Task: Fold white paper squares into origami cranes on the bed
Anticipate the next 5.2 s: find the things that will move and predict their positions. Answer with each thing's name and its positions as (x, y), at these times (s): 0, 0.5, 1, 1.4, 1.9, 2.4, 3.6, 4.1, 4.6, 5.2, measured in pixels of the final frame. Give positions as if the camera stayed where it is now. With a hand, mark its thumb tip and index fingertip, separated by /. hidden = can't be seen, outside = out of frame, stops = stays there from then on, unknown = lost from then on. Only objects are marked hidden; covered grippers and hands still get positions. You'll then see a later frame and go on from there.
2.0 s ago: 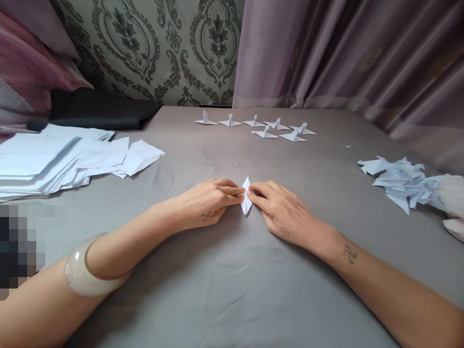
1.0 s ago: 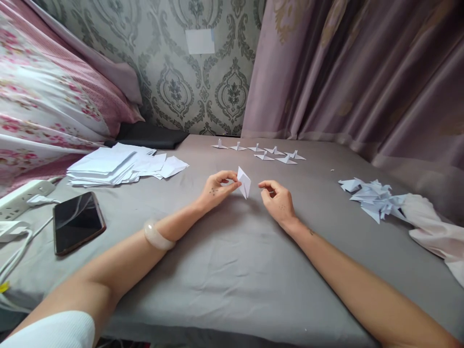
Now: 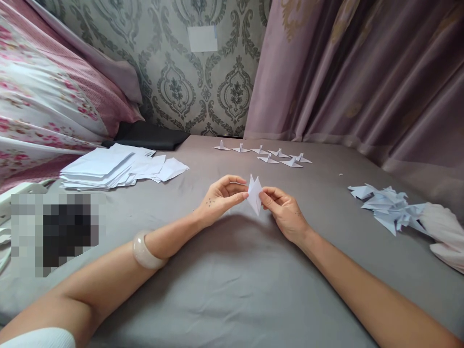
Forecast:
white folded paper crane: (254, 194) (251, 196) (251, 199) (251, 200) (250, 201) (248, 202) (248, 196) (250, 195) stops
left hand: (248, 195)/(245, 184) (247, 192)/(246, 187) (252, 200)/(253, 196) (253, 202)/(252, 196) (252, 203)/(252, 197) (252, 202)/(248, 200) (252, 201)/(251, 196) (255, 199)/(254, 199) (256, 201)/(253, 202) (256, 202)/(249, 204)
right hand: (261, 195)/(259, 195) (256, 197)/(253, 197) (254, 199)/(252, 200) (255, 202)/(254, 202) (249, 205)/(247, 202) (250, 204)/(247, 202) (251, 199)/(253, 202) (254, 200)/(253, 195) stops

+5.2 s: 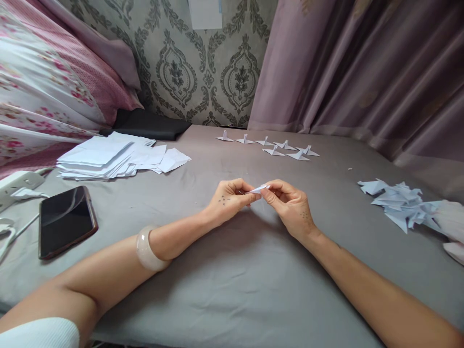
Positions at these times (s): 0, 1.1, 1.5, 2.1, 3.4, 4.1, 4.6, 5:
white folded paper crane: (260, 189) (253, 192) (253, 201) stops
left hand: (264, 196)/(256, 198) (258, 189)/(256, 192) (252, 196)/(250, 193) (245, 201)/(252, 202) (249, 197)/(245, 203) (250, 198)/(244, 202) (247, 200)/(253, 204) (245, 204)/(254, 205)
right hand: (262, 191)/(263, 191) (258, 191)/(256, 193) (258, 198)/(260, 196) (261, 203)/(256, 203) (258, 199)/(261, 205) (257, 199)/(262, 207) (260, 199)/(255, 198) (261, 198)/(254, 196)

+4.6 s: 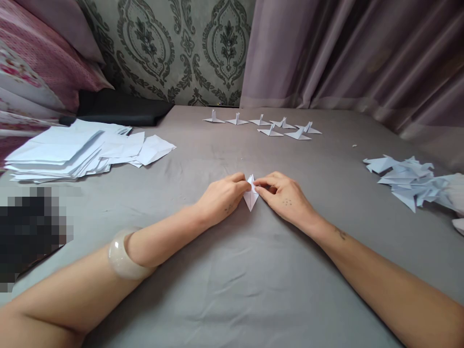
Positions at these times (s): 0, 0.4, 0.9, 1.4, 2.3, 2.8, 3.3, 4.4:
white folded paper crane: (251, 193) (251, 194) (251, 194) (250, 194) (250, 194) (251, 193) (261, 192) (255, 170)
left hand: (243, 190)/(250, 194) (241, 195)/(251, 195) (243, 198)/(252, 198) (232, 194)/(250, 196) (236, 193)/(247, 198) (244, 191)/(242, 192) (257, 190)/(252, 191) (256, 177)/(255, 177)
right hand: (258, 188)/(252, 187) (259, 187)/(250, 185) (259, 188)/(249, 183) (267, 197)/(251, 194) (267, 200)/(248, 195) (268, 194)/(252, 191) (259, 188)/(255, 177) (258, 177)/(258, 175)

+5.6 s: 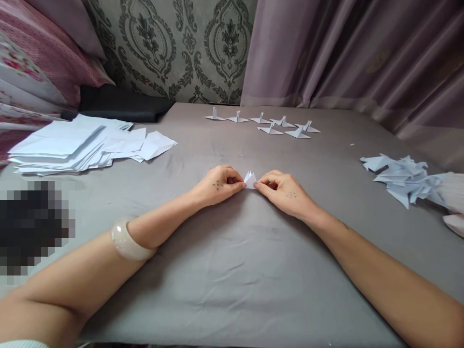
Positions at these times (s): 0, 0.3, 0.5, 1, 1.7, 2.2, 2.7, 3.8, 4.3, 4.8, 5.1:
white folded paper crane: (249, 181) (250, 181) (249, 181) (249, 180) (249, 181) (250, 181) (249, 181) (250, 181) (252, 180) (253, 189) (253, 190)
left hand: (246, 184)/(243, 188) (246, 184)/(243, 188) (245, 184)/(242, 189) (246, 185)/(238, 191) (247, 187)/(238, 192) (244, 184)/(245, 185) (233, 191)/(244, 197) (237, 190)/(253, 189) (245, 188)/(244, 182) (240, 193)/(247, 196) (246, 191)/(246, 183)
right hand: (256, 184)/(255, 191) (255, 183)/(257, 191) (254, 184)/(258, 191) (254, 183)/(259, 192) (254, 184)/(261, 193) (256, 185)/(260, 188) (263, 192)/(250, 190) (266, 194)/(251, 193) (272, 187)/(261, 181) (262, 195)/(256, 198) (258, 195)/(260, 188)

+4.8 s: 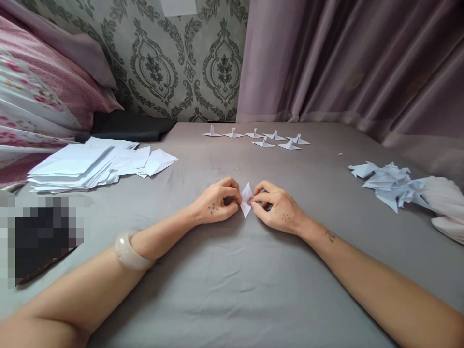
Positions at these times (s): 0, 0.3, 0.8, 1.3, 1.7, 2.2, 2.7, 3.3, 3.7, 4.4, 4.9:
left hand: (235, 203)/(241, 205) (241, 201)/(240, 194) (244, 202)/(241, 201) (243, 197)/(242, 200) (241, 199)/(242, 199) (233, 195)/(243, 182) (249, 200)/(246, 193) (251, 196)/(250, 195) (251, 196)/(250, 196) stops
right hand: (255, 204)/(251, 208) (252, 205)/(254, 198) (250, 204)/(251, 206) (253, 199)/(248, 202) (254, 200)/(249, 204) (265, 192)/(257, 187) (261, 191)/(257, 189) (257, 195)/(252, 194) (257, 196)/(252, 195) (247, 189)/(252, 198) (249, 194)/(251, 199)

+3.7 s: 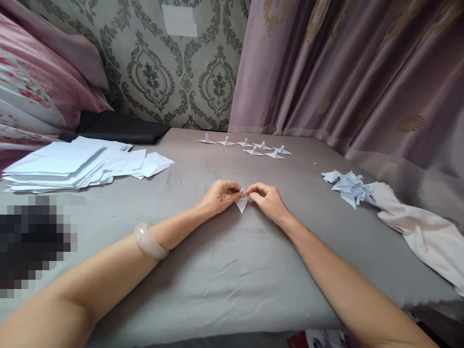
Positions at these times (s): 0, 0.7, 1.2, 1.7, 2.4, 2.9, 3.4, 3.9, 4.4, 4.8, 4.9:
white folded paper crane: (242, 199) (241, 199) (240, 200) (241, 200) (242, 200) (243, 199) (243, 198) (242, 198) (242, 198) (242, 191) (243, 188)
left hand: (246, 195)/(244, 196) (242, 194)/(244, 198) (244, 195)/(245, 198) (244, 194)/(246, 197) (246, 194)/(246, 197) (248, 194)/(245, 198) (248, 193)/(246, 197) (246, 193)/(246, 197) (243, 197)/(239, 196) (243, 196)/(231, 199) (242, 197)/(235, 199)
right hand: (251, 195)/(247, 195) (243, 189)/(247, 197) (245, 194)/(246, 197) (243, 193)/(247, 197) (245, 193)/(249, 197) (248, 195)/(252, 196) (249, 195)/(247, 195) (250, 195)/(248, 198) (253, 191)/(249, 193) stops

